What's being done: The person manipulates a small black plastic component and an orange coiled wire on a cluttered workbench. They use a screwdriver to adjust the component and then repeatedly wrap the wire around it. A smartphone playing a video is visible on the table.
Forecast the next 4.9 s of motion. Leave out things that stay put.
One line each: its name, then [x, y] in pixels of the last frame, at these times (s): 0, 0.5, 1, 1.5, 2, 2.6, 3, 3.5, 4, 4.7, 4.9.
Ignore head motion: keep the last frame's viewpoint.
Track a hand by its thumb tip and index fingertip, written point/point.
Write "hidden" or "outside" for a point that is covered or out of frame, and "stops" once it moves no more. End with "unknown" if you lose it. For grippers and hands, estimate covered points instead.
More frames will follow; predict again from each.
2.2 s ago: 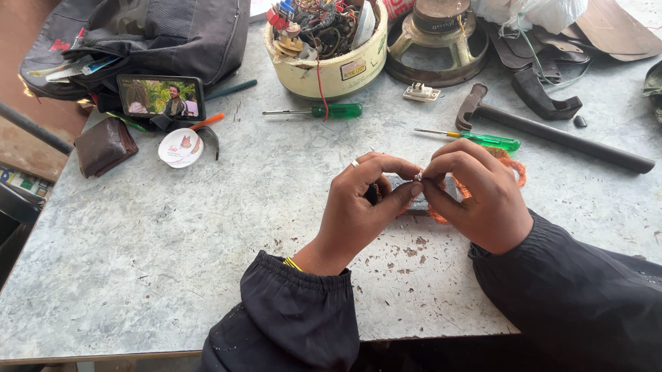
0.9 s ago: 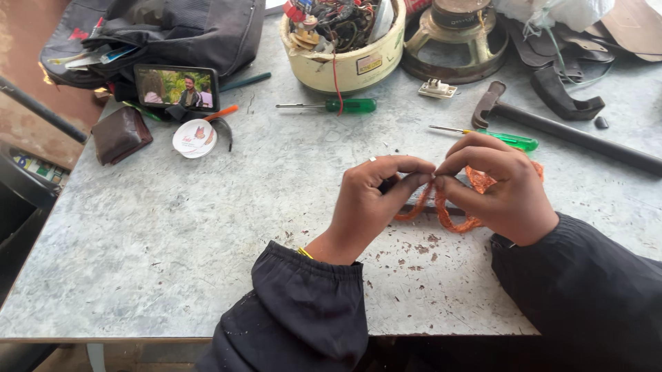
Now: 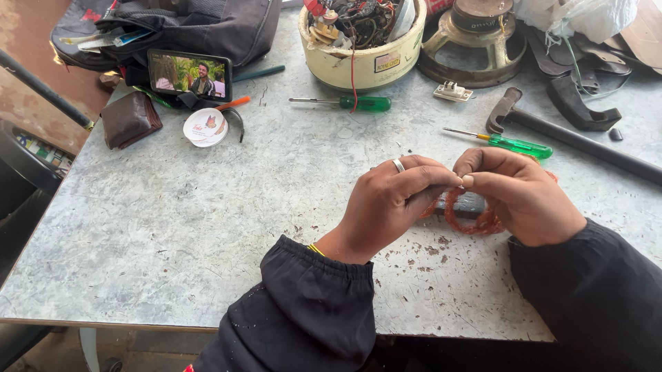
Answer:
orange coiled copper wire with small white sleeve: [472, 213] [470, 209] [466, 209] [468, 210] [470, 209] [470, 209] [467, 208] [464, 209] [462, 212] [462, 207] [460, 206]
left hand: [447, 190]/[456, 178] [445, 188]/[441, 177] [437, 174]/[439, 171] [439, 177]/[440, 170] [437, 176]/[439, 168] [438, 174]/[440, 170] [440, 178]/[439, 163] [444, 182]/[443, 170] [436, 174]/[438, 163] [433, 175]/[433, 169] [427, 169]/[427, 163]
right hand: [466, 179]/[460, 179] [458, 184]/[456, 170] [461, 182]/[464, 171] [452, 184]/[456, 169] [451, 180]/[458, 167] [451, 181]/[459, 168] [454, 182]/[455, 167] [463, 177]/[462, 169] [465, 175]/[456, 167] [454, 181]/[459, 170] [455, 181]/[460, 170]

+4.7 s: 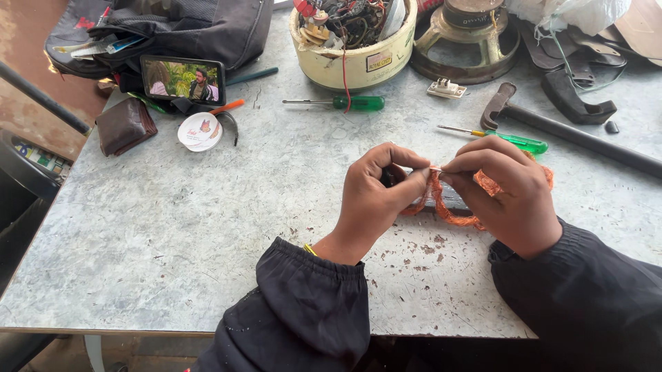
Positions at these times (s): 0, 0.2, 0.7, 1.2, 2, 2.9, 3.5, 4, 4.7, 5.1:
left hand: [425, 173]/[425, 168] [419, 167]/[419, 162] [431, 170]/[435, 164] [439, 182]/[441, 165] [431, 175]/[436, 168] [435, 174]/[441, 170] [439, 183]/[441, 172] [434, 176]/[438, 169] stops
right hand: [446, 179]/[450, 167] [447, 179]/[451, 167] [452, 172]/[454, 161] [453, 174]/[455, 164] [446, 182]/[448, 155] [464, 172]/[461, 161] [462, 172]/[465, 158] [464, 164]/[466, 152] [453, 181]/[465, 172] [466, 169]/[483, 150]

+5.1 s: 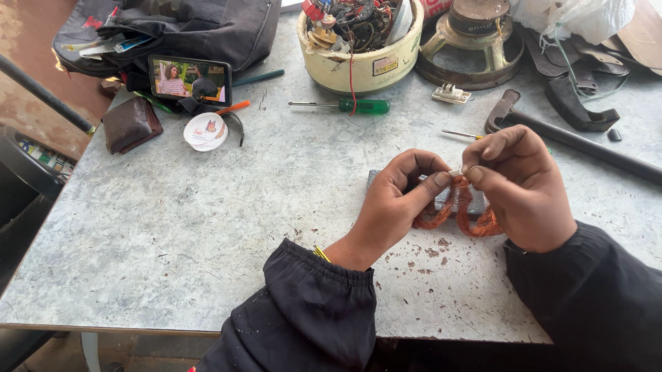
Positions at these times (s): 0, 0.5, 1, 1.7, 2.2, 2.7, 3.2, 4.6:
orange coiled copper wire with small white sleeve: [465, 213] [460, 205] [462, 210] [462, 212] [465, 214] [463, 213] [458, 213] [481, 211]
right hand: [475, 173]/[493, 155] [460, 186]/[467, 171] [468, 173]/[462, 164] [466, 175]/[466, 163] [476, 175]/[468, 169] [472, 176]/[467, 172] [458, 178]/[464, 165] [487, 151]/[483, 141]

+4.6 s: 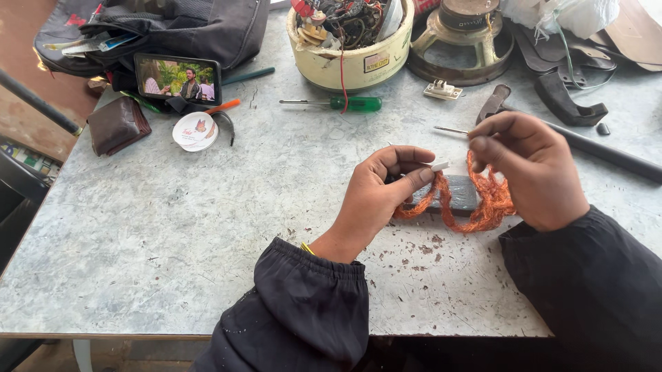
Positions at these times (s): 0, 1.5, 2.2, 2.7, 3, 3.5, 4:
orange coiled copper wire with small white sleeve: [472, 207] [449, 213] [446, 216] [455, 210] stops
left hand: [428, 174]/[432, 160] [432, 178]/[437, 169] [436, 180]/[438, 175] [436, 180]/[438, 166] [437, 178]/[439, 169] [441, 181]/[440, 173] [440, 189]/[439, 180]
right hand: [477, 147]/[473, 136] [449, 180]/[450, 165] [446, 188]/[458, 172] [446, 173]/[451, 159] [456, 169]/[454, 163] [462, 167]/[455, 156] [457, 177]/[454, 167]

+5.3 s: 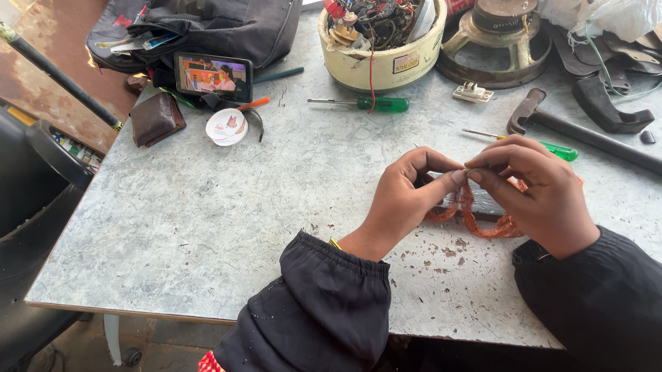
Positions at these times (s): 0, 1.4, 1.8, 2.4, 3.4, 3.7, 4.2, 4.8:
left hand: [460, 176]/[458, 172] [455, 175]/[457, 166] [464, 182]/[462, 170] [457, 178]/[460, 170] [460, 185]/[459, 182] [461, 181]/[461, 174] [455, 177]/[460, 171] [450, 167]/[454, 164]
right hand: [474, 177]/[473, 163] [477, 180]/[477, 168] [480, 180]/[477, 165] [484, 175]/[478, 164] [487, 180]/[489, 180] [490, 177]/[480, 175] [487, 173]/[481, 174] [473, 177]/[478, 157]

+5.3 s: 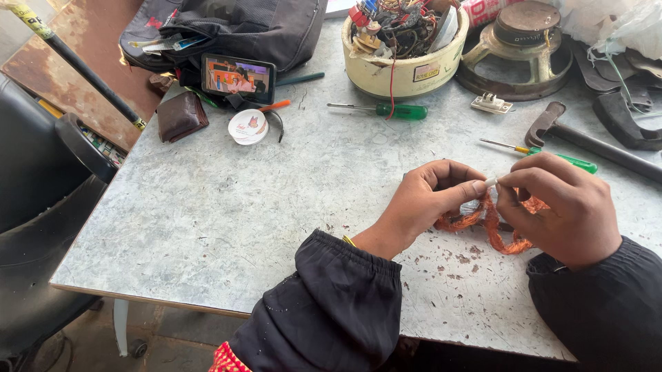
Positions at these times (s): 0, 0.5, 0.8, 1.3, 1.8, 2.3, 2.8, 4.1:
left hand: [479, 189]/[483, 181] [477, 191]/[482, 186] [473, 182]/[477, 181] [473, 185]/[475, 178] [478, 185]/[482, 177] [480, 188]/[484, 180] [468, 178]/[474, 177] [489, 192]/[483, 194]
right hand: [501, 190]/[507, 183] [501, 198]/[509, 188] [488, 205]/[489, 191] [489, 186]/[489, 176] [499, 179]/[496, 172] [511, 175]/[504, 174] [505, 181]/[497, 163] [490, 201]/[499, 185]

